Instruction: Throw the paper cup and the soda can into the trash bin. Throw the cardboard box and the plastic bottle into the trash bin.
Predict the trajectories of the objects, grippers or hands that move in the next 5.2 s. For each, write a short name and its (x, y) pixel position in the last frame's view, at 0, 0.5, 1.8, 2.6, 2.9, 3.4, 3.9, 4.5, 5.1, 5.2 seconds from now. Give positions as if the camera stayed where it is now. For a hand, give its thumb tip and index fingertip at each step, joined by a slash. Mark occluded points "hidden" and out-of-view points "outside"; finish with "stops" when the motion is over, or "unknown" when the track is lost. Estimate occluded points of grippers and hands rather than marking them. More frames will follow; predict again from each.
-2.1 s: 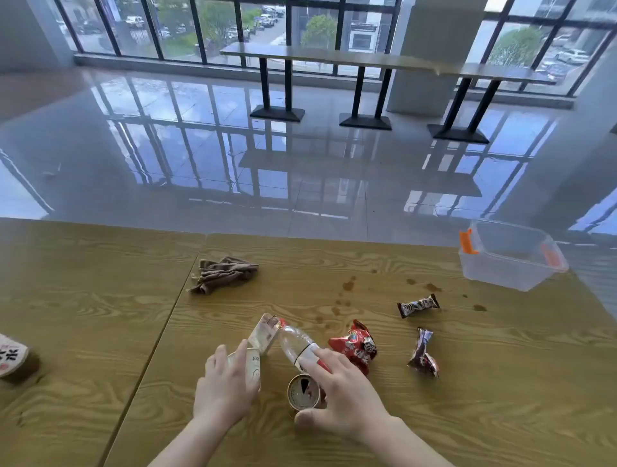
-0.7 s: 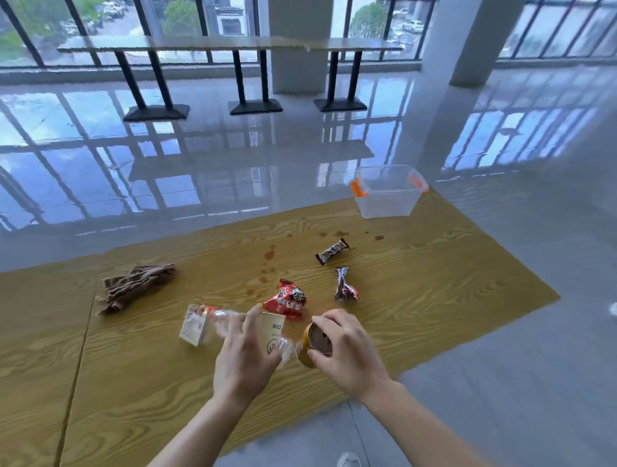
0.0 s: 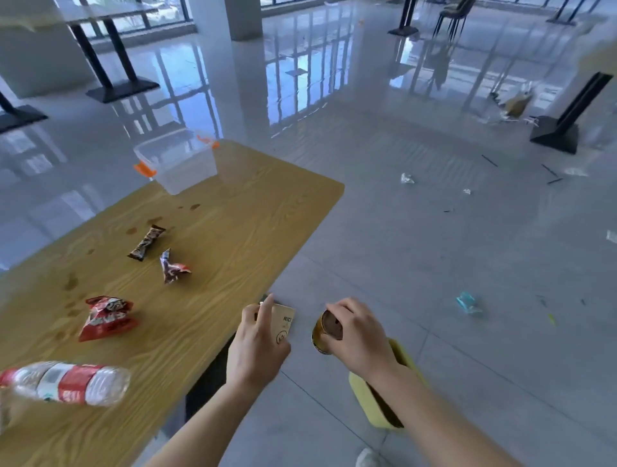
paper cup: (278, 324) (370, 334) hidden (371, 365) stops
gold soda can: (328, 331) (404, 350) (388, 388) (384, 400) stops
small cardboard box: outside outside outside outside outside outside outside outside outside (1, 406)
left hand: (285, 339)/(270, 294) (376, 346)/(365, 310) (386, 381)/(388, 359) (389, 362)/(380, 334) (367, 335)/(354, 300) (304, 322)/(282, 283) (178, 352)/(131, 319) (21, 420)/outside (9, 421)/outside (13, 418)/outside
right hand: (323, 335)/(327, 306) (399, 350)/(404, 332) (393, 392)/(394, 383) (397, 365)/(399, 346) (382, 334)/(385, 312) (325, 311)/(323, 280) (216, 321)/(206, 288) (65, 377)/(63, 341) (33, 409)/(46, 362) (40, 407)/(46, 359)

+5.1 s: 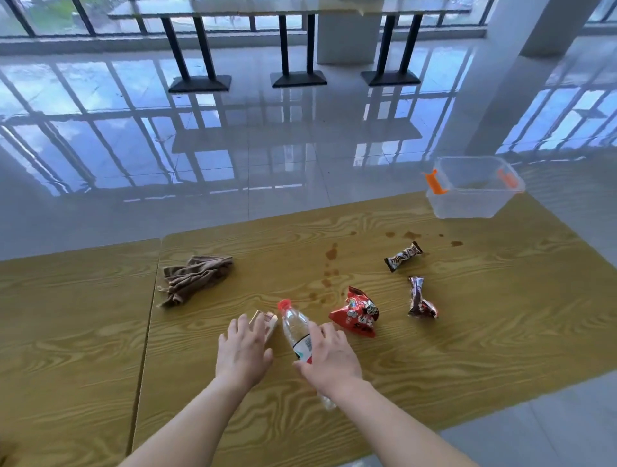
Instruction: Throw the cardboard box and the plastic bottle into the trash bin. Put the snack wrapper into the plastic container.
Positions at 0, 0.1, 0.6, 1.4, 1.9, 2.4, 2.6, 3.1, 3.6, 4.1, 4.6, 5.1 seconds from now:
small cardboard box: (264, 325) (265, 324) (275, 313) (391, 349) outside outside outside outside outside outside stops
plastic bottle with red cap: (304, 347) (301, 346) (318, 341) (443, 404) outside outside outside outside outside outside stops
left hand: (270, 347)/(259, 310) (271, 345)/(262, 310) (268, 334)/(275, 305) (390, 388)/(405, 351) outside outside outside outside outside outside outside outside
right hand: (292, 359)/(310, 322) (294, 358)/(310, 318) (313, 351)/(327, 313) (443, 430)/(471, 390) outside outside outside outside outside outside outside outside

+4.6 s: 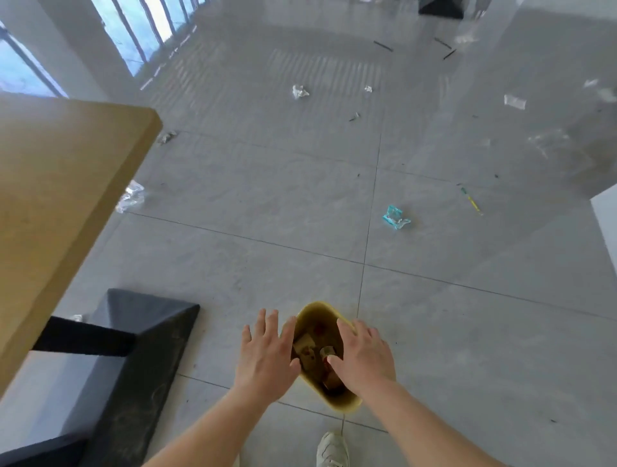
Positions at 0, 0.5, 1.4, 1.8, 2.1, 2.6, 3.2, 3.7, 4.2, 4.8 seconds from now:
left hand: (301, 351)/(293, 311) (189, 360)/(149, 293) outside outside outside outside outside outside unknown
right hand: (326, 351)/(340, 316) (245, 340)/(252, 279) outside outside outside outside outside outside outside unknown

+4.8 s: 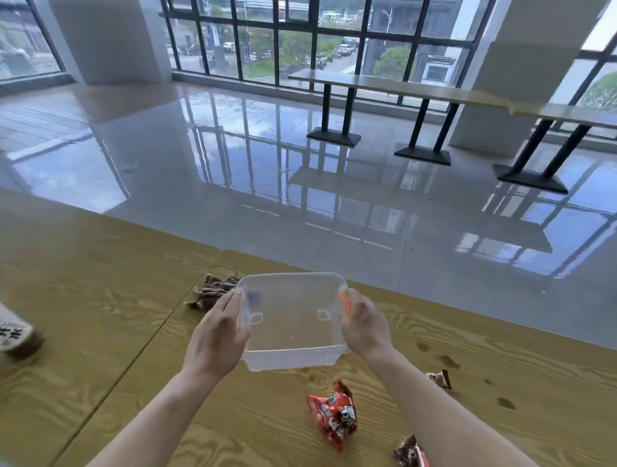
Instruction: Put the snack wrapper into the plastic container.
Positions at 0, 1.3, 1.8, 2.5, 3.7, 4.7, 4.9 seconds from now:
clear plastic container with orange latches: (292, 321) (254, 345) stops
crumpled red snack wrapper: (334, 414) (334, 414) (334, 414) (345, 408) (321, 352) (247, 342) (250, 354)
brown and silver snack wrapper: (406, 452) (406, 452) (406, 452) (406, 438) (359, 354) (277, 334) (281, 355)
left hand: (237, 326)/(240, 293) (251, 356)/(247, 319) (332, 411)/(339, 377) (349, 429)/(352, 385) (322, 367)/(319, 324) (247, 346)/(244, 317) (249, 347)/(248, 315)
right hand: (341, 307)/(345, 294) (308, 338)/(327, 311) (399, 392)/(403, 370) (413, 441)/(409, 435) (368, 351)/(354, 340) (285, 329)/(268, 318) (280, 330)/(264, 316)

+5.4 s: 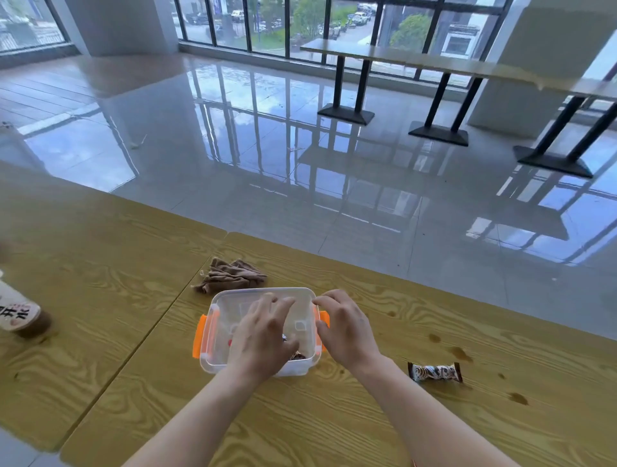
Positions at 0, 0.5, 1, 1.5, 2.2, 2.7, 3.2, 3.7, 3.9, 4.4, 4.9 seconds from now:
clear plastic container with orange latches: (260, 332) (260, 332) (260, 332) (260, 332) (260, 332) (260, 332) (260, 332) (263, 332) (264, 332) (264, 332) (280, 331)
dark chocolate bar wrapper: (435, 373) (435, 373) (434, 375) (432, 375) (405, 335) (318, 304) (269, 302) (286, 333) stops
small pink candy wrapper: outside outside (440, 466) (429, 450) (380, 367) (286, 330) (247, 330) hidden hidden hidden hidden
left hand: (293, 336)/(292, 301) (391, 397)/(393, 355) (433, 466)/(437, 440) (420, 445)/(420, 436) (368, 372)/(374, 346) (283, 338)/(286, 312) (249, 340)/(255, 317) (230, 336)/(221, 304) (228, 341)/(216, 303) (210, 338)/(212, 304) (226, 331)/(228, 296)
right hand: (322, 321)/(313, 301) (425, 366)/(416, 343) (446, 385)/(432, 362) (448, 378)/(438, 382) (418, 341)/(407, 331) (334, 305)/(324, 299) (289, 307)/(285, 305) (309, 319)/(307, 294) (309, 320)/(311, 290) (314, 329)/(313, 293) (335, 331)/(333, 292)

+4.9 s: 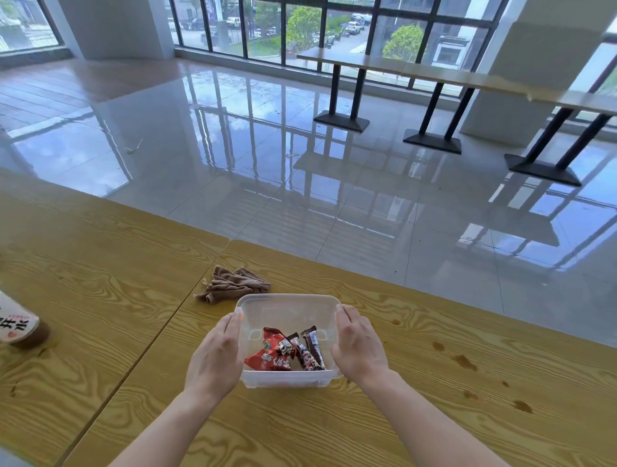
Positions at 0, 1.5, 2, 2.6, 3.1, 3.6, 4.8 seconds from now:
clear plastic container with orange latches: (288, 341) (536, 380) (581, 372) (601, 356) (600, 355) (607, 355) outside
left hand: (234, 342)/(235, 306) (476, 348)/(488, 316) (530, 342)/(536, 314) (558, 341)/(557, 310) (560, 342)/(556, 308) (577, 339)/(566, 305) (467, 328)/(450, 289)
right hand: (343, 340)/(340, 302) (614, 411)/(612, 376) outside outside outside outside (522, 337)/(528, 309)

